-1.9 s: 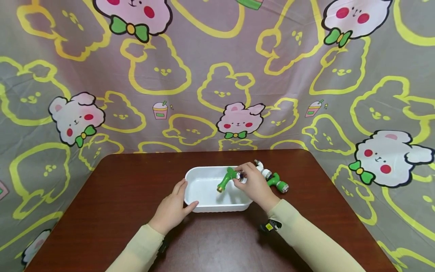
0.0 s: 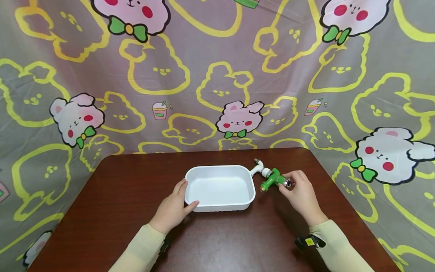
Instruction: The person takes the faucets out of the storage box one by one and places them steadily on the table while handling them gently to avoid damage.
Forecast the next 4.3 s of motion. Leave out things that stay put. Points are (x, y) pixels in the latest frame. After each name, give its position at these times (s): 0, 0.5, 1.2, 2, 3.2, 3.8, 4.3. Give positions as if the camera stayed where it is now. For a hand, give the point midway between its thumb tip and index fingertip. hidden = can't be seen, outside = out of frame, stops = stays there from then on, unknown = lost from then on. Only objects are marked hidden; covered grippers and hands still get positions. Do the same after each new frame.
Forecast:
green faucet with brass spout: (275, 178) (283, 182) (289, 186) (291, 191) (292, 194) stops
right hand: (282, 182) (290, 186) (297, 190) (297, 195) (301, 200) (299, 192) (293, 178)

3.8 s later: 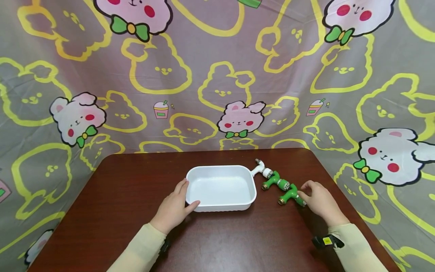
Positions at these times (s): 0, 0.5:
right hand: (301, 193) (295, 178)

